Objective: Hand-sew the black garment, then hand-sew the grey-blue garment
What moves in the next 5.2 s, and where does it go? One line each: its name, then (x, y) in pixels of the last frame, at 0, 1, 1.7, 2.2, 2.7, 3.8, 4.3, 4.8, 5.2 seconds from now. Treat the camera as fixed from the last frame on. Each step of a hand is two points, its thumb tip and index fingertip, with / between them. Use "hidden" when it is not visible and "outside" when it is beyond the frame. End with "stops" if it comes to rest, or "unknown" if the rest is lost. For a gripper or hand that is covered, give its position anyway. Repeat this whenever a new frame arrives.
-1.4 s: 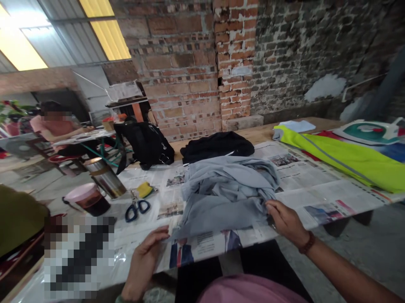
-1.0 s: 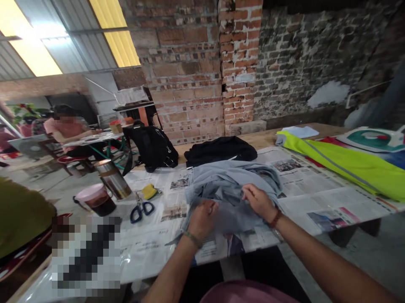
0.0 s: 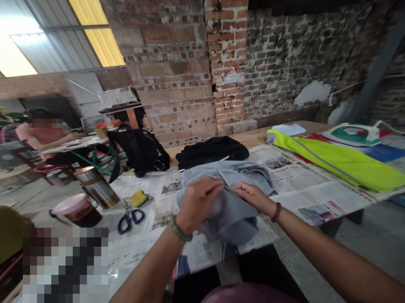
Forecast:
grey-blue garment: (231, 198) (223, 203) (225, 204) (231, 212) (241, 198) (223, 209) (208, 196) (215, 195) (219, 197)
left hand: (220, 188)/(225, 189) (212, 239)/(218, 246) (228, 256)/(237, 264) unknown
right hand: (237, 190)/(237, 194) (257, 213)/(252, 212) (242, 231)/(239, 229) (288, 235)/(285, 241) (297, 239)/(296, 245) (257, 211)/(248, 204) (254, 163)/(254, 165) (252, 198)/(248, 195) (270, 190)/(267, 191)

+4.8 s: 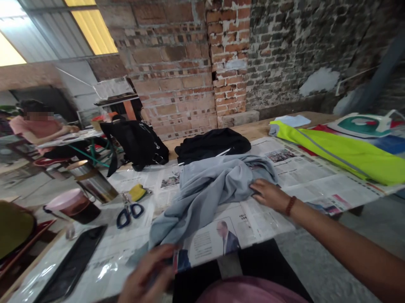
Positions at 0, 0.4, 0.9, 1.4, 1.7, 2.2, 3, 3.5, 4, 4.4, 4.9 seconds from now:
grey-blue garment: (215, 189) (219, 192) (229, 189) (217, 199) (222, 200) (224, 200) (225, 201) (225, 197) (223, 200) (214, 211) (214, 211)
sewing needle with white thread: hidden hidden hidden hidden hidden hidden hidden hidden hidden (220, 157) (239, 133)
right hand: (253, 193)/(249, 189) (273, 185)/(270, 186) (284, 170)/(282, 169) (270, 173)/(271, 173) (280, 181)/(280, 182) (281, 189)/(280, 192) (348, 156)/(351, 146) unknown

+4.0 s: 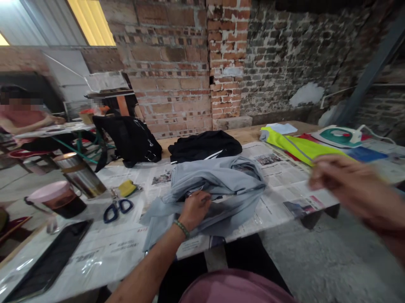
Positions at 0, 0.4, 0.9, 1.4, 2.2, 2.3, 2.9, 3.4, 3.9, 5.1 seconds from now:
grey-blue garment: (212, 197) (201, 203) stops
sewing needle with white thread: hidden (209, 154) (226, 134) (243, 109) (273, 66) (276, 65) (281, 63) (282, 55) (279, 51) (212, 126)
left hand: (211, 200)/(214, 199) (195, 177)/(223, 182) (191, 186)/(226, 200) (194, 188)/(228, 203) (195, 191)/(225, 205) (195, 191)/(226, 205) (202, 193)/(228, 206) (207, 200)/(229, 211) (213, 213)/(225, 215) (195, 202)/(201, 200)
right hand: (325, 165)/(315, 166) (206, 160)/(211, 163) (223, 135)/(228, 137) (242, 110)/(243, 109) (270, 72)/(269, 73) (272, 72)/(272, 73) (279, 69)/(279, 70) (279, 60)/(281, 61) (276, 56)/(277, 57) (209, 133)/(215, 137)

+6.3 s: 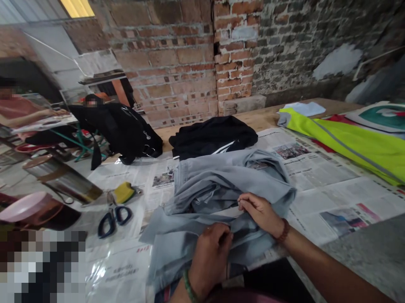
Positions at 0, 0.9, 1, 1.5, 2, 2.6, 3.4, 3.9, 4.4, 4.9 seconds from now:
grey-blue garment: (225, 209) (230, 207) (234, 204) (235, 207) (237, 203) (228, 197) (219, 203) stops
left hand: (229, 235)/(232, 241) (176, 212)/(174, 219) (186, 211)/(189, 217) (163, 229)/(168, 225) (221, 204)/(224, 193) (235, 205)/(236, 207) (231, 211)/(237, 208) (230, 212)/(238, 208) (230, 208)/(238, 209) (233, 208)/(239, 210)
right hand: (242, 202)/(239, 203) (238, 191)/(236, 195) (240, 192)/(238, 195) (240, 196)/(234, 196) (236, 200)/(229, 198) (244, 186)/(239, 187) (244, 217)/(237, 219) (243, 218)/(238, 220) (242, 215)/(237, 219) (241, 212)/(237, 215)

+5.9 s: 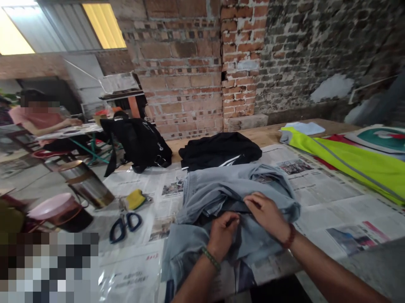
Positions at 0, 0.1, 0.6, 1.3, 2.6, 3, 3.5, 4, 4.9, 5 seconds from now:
sewing needle with white thread: hidden hidden (240, 206) (240, 190) (274, 123) hidden hidden hidden hidden hidden
right hand: (247, 202)/(243, 205) (240, 205)/(240, 214) (240, 206)/(241, 210) (241, 187)/(243, 189) (276, 121)/(276, 121) (245, 173)/(241, 174) (244, 210)/(237, 215) (242, 212)/(237, 216) (244, 211)/(237, 208) (247, 217)/(240, 215)

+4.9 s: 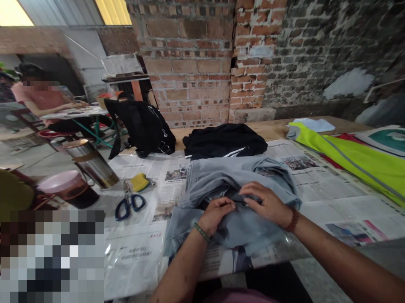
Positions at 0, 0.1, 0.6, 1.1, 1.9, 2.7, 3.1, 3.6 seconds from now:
left hand: (238, 206)/(235, 208) (238, 207)/(235, 208) (240, 210)/(236, 208) (238, 208)/(236, 202) (242, 209)/(236, 204) (243, 209)/(239, 204) (243, 212)/(240, 203) (245, 213)/(241, 202)
right hand: (246, 198)/(239, 196) (248, 204)/(241, 202) (252, 210)/(249, 213) (248, 213)/(244, 214) (251, 221)/(250, 218) (247, 221)/(243, 220) (263, 237)/(266, 251) (242, 204)/(248, 215)

